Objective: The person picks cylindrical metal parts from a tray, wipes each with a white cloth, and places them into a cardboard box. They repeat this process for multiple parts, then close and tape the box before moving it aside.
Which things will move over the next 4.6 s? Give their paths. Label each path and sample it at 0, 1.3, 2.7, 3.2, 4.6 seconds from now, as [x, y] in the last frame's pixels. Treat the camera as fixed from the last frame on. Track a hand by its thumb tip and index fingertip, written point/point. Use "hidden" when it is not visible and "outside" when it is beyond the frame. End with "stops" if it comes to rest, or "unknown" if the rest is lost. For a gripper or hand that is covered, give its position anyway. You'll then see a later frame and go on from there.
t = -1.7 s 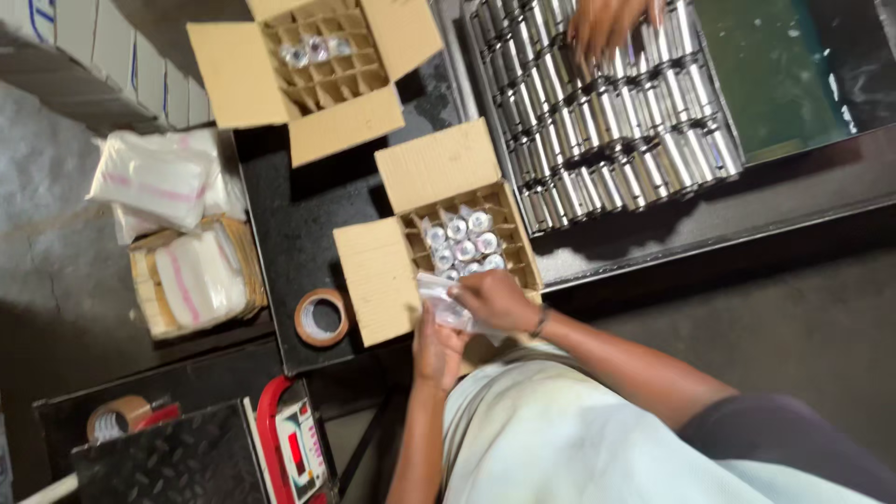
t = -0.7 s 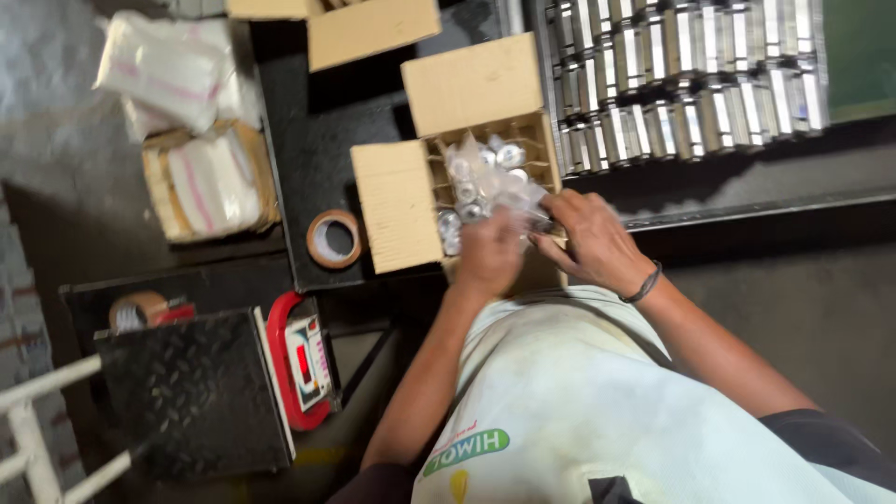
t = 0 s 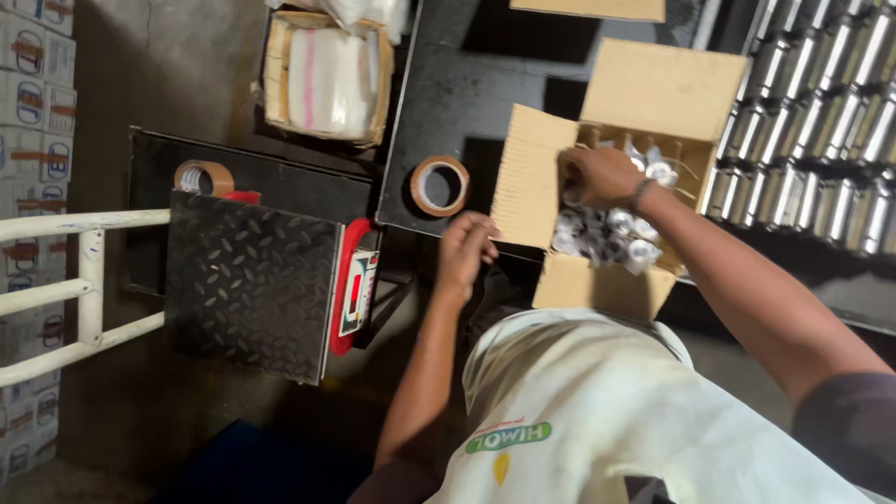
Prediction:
folded bundle of plastic bags: hidden [319, 97] [636, 334] [599, 246] [567, 186]
left hand: [486, 224]/[491, 230] [327, 111]/[319, 115] [586, 318]/[610, 302] [621, 189]/[625, 178] [617, 199]/[609, 181]
right hand: [583, 191]/[576, 172] [591, 233]/[594, 219] [691, 339]/[655, 323] [622, 310]/[617, 256] [595, 222]/[593, 205]

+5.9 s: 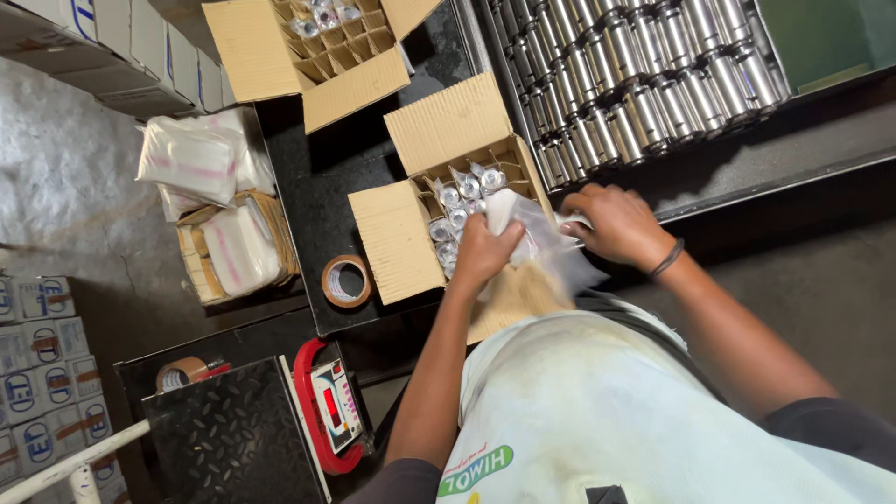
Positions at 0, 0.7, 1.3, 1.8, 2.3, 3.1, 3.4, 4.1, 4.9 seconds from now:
folded bundle of plastic bags: [501, 214] [483, 231] [448, 306] [469, 286] [454, 247] [441, 284] [451, 317] [501, 248] [486, 238]
clear plastic bag: [549, 252] [510, 218] [432, 214] hidden hidden hidden hidden hidden hidden
steel cylinder: hidden [565, 219] [431, 217] stops
clear plastic bag: hidden hidden hidden hidden [485, 242] [450, 217] [428, 187] hidden hidden
steel cylinder: hidden hidden hidden hidden hidden [462, 221] [426, 188] [420, 195] [420, 195]
clear plastic bag: hidden hidden hidden hidden hidden hidden hidden [514, 282] [503, 205]
left hand: [517, 229]/[507, 226] [501, 224]/[494, 224] [440, 272]/[442, 270] [439, 260]/[447, 246] [472, 243]/[467, 243] [420, 238]/[431, 248] [444, 284]/[452, 277] [519, 246]/[518, 236] [509, 232]/[505, 236]
right hand: [567, 227]/[570, 214] [576, 214]/[570, 226] [440, 226]/[431, 221] [463, 259]/[468, 250] [563, 222]/[577, 187] [460, 232]/[460, 197] [424, 189]/[432, 173] [521, 263]/[513, 225] [597, 261]/[591, 257]

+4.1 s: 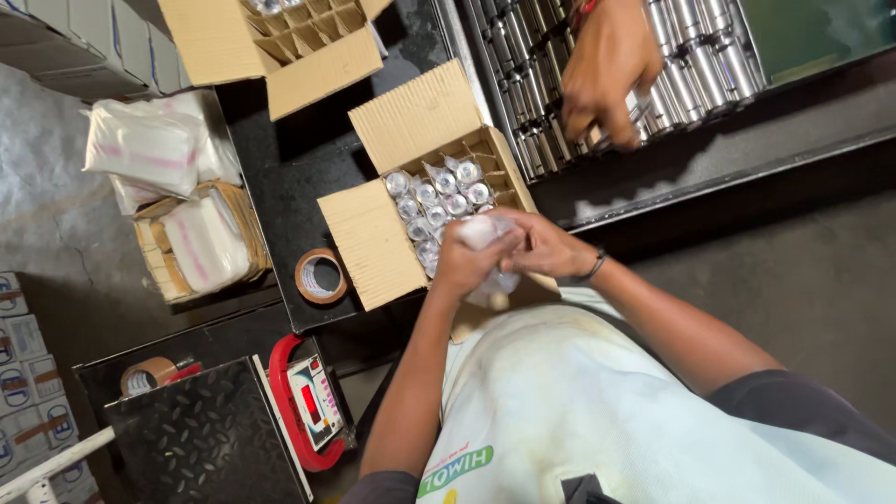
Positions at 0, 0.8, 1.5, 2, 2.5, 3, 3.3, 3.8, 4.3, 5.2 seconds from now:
folded bundle of plastic bags: [480, 238] [465, 228] [442, 297] [446, 259] [463, 226] [457, 220] [446, 260] [450, 275] [464, 230] [442, 270]
clear plastic bag: [494, 273] [482, 194] [427, 170] hidden hidden hidden hidden hidden hidden hidden
steel cylinder: hidden [547, 235] [423, 172] stops
clear plastic bag: hidden hidden hidden hidden [513, 217] [481, 184] [471, 220] hidden hidden hidden
steel cylinder: hidden hidden hidden hidden hidden [521, 210] [490, 229] hidden hidden hidden
clear plastic bag: hidden hidden hidden hidden hidden hidden hidden hidden [510, 232] [488, 166]
left hand: [499, 236]/[498, 226] [489, 222]/[484, 225] [431, 266]/[442, 252] [435, 236]/[441, 223] [488, 228]/[484, 228] [487, 214]/[481, 223] [434, 215]/[443, 217] [435, 249]/[437, 235] [491, 233]/[483, 224] [433, 221]/[440, 232]
right hand: [501, 254]/[492, 215] [576, 250]/[570, 245] [440, 202]/[419, 149] [463, 229]/[466, 216] [539, 222]/[536, 174] [547, 215]/[544, 222] [490, 228]/[479, 206] [457, 234]/[458, 220] [522, 242]/[521, 192] [509, 192]/[514, 157]

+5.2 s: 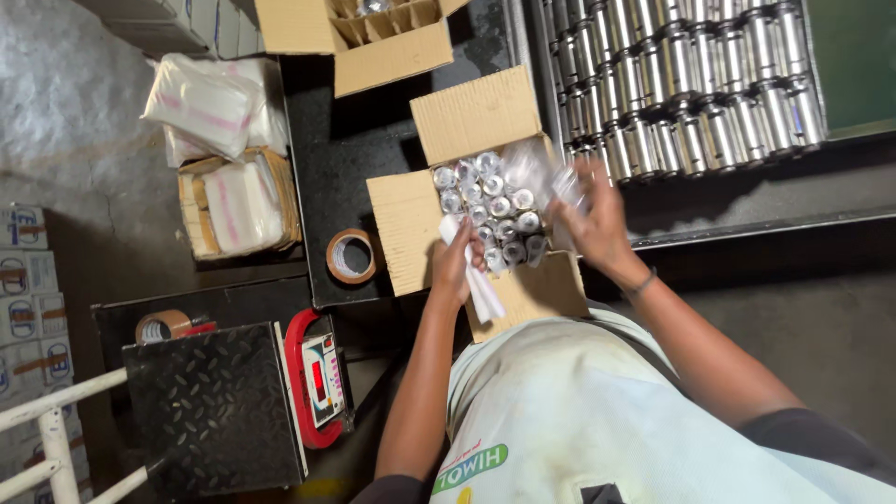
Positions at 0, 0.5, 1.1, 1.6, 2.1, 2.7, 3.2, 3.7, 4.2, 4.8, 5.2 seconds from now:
folded bundle of plastic bags: [472, 270] [492, 265] [491, 227] [557, 248] [486, 290] [492, 224] [499, 230] [501, 267] [493, 287] [509, 231] [503, 228]
clear plastic bag: hidden hidden [517, 227] [520, 217] [555, 247] hidden hidden hidden hidden hidden hidden
steel cylinder: hidden hidden hidden [578, 244] [555, 247] hidden hidden hidden hidden hidden hidden
clear plastic bag: hidden hidden hidden hidden hidden [546, 250] [531, 234] [540, 257] hidden hidden hidden
steel cylinder: hidden hidden hidden hidden hidden hidden [670, 136] [550, 272] hidden hidden hidden
left hand: [471, 221]/[476, 233] [491, 244]/[492, 230] [512, 233]/[502, 229] [558, 245]/[559, 237] [498, 258]/[497, 256] [528, 231]/[520, 227] [520, 226]/[510, 232] [510, 227]/[516, 227] [495, 259]/[502, 253] [531, 235]/[526, 232] [527, 224]/[520, 229]
right hand: [555, 203]/[566, 170] [506, 241]/[519, 235] [614, 201]/[644, 180] [570, 254]/[565, 230] [562, 265]/[552, 243] [551, 245]/[563, 228] [654, 165]/[678, 168] [551, 244]/[540, 235] [547, 215]/[539, 195] [534, 256]/[528, 222] [694, 163]/[730, 151]

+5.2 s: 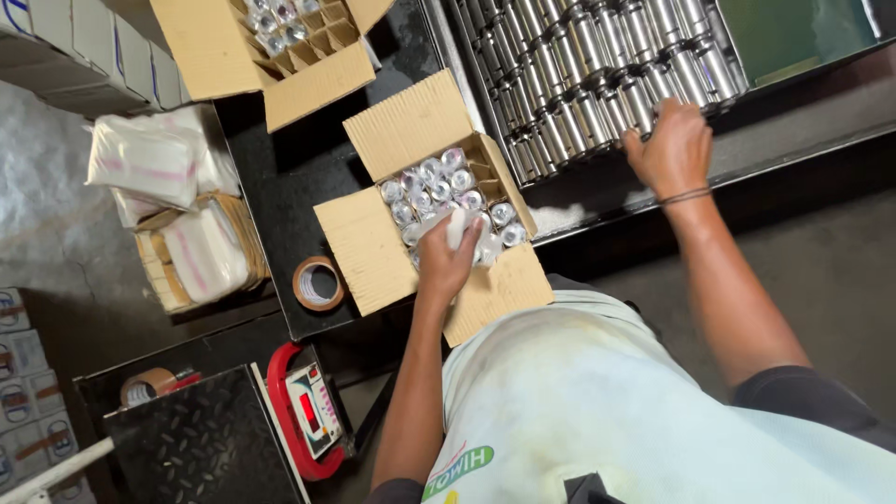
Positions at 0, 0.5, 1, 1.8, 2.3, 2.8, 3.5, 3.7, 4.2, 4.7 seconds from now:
folded bundle of plastic bags: [456, 230] [495, 242] [464, 243] [453, 290] [456, 271] [456, 232] [508, 246] [454, 277] [444, 301] [449, 299]
clear plastic bag: [479, 238] [467, 198] [494, 270] [483, 187] hidden hidden hidden hidden hidden hidden
steel cylinder: [664, 92] [528, 199] [507, 258] [493, 188] hidden hidden hidden hidden hidden hidden
clear plastic bag: hidden hidden hidden hidden hidden [498, 231] [466, 227] [492, 263] [479, 162] [476, 152]
steel cylinder: hidden hidden hidden hidden hidden hidden [481, 227] [498, 263] [479, 162] [477, 150]
left hand: [478, 222]/[474, 227] [502, 237]/[498, 227] [486, 240]/[492, 249] [447, 247]/[451, 255] [446, 250]/[451, 235] [488, 239]/[479, 240] [505, 241]/[503, 231] [447, 233]/[454, 234] [433, 257]/[436, 258] [438, 258]/[440, 262]
right hand: [631, 132]/[663, 115] [556, 188]/[547, 214] [521, 261]/[506, 238] [496, 204]/[491, 186] [469, 248]/[469, 233] [511, 242]/[503, 201] [513, 237]/[509, 220] [497, 247]/[493, 236] [492, 160]/[479, 148] [467, 159]/[475, 149]

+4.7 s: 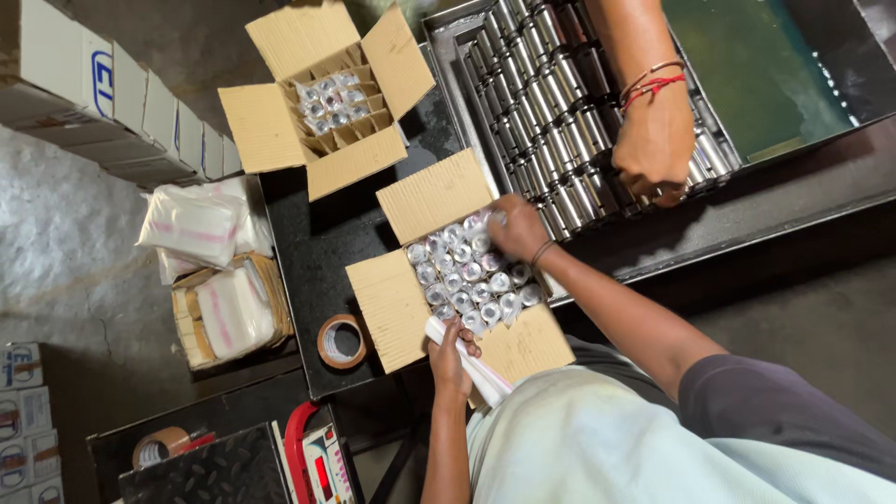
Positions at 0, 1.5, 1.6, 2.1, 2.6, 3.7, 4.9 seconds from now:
cardboard box with dividers: [476, 273] [476, 273] [476, 273] [476, 273] [476, 273] [477, 278] [459, 317]
folded bundle of plastic bags: [468, 361] [454, 321] [469, 291] [476, 293] [470, 328] [441, 367] [374, 343]
steel cylinder: [496, 220] [502, 238] [502, 238] [502, 238] [502, 238] hidden hidden
clear plastic bag: hidden [497, 300] [496, 307] [493, 277] [503, 313] hidden hidden
steel cylinder: hidden hidden hidden [600, 189] [512, 320] hidden hidden
left hand: [457, 320]/[459, 324] [471, 289]/[464, 283] [484, 291]/[474, 283] [494, 284]/[485, 292] [462, 287]/[467, 294] [451, 357]/[446, 360] [423, 343]/[358, 326]
right hand: [485, 228]/[493, 219] [509, 289]/[513, 276] [507, 306]/[505, 277] [589, 217]/[608, 222] [506, 289]/[500, 285] [484, 195]/[483, 189] [492, 307]/[521, 246]

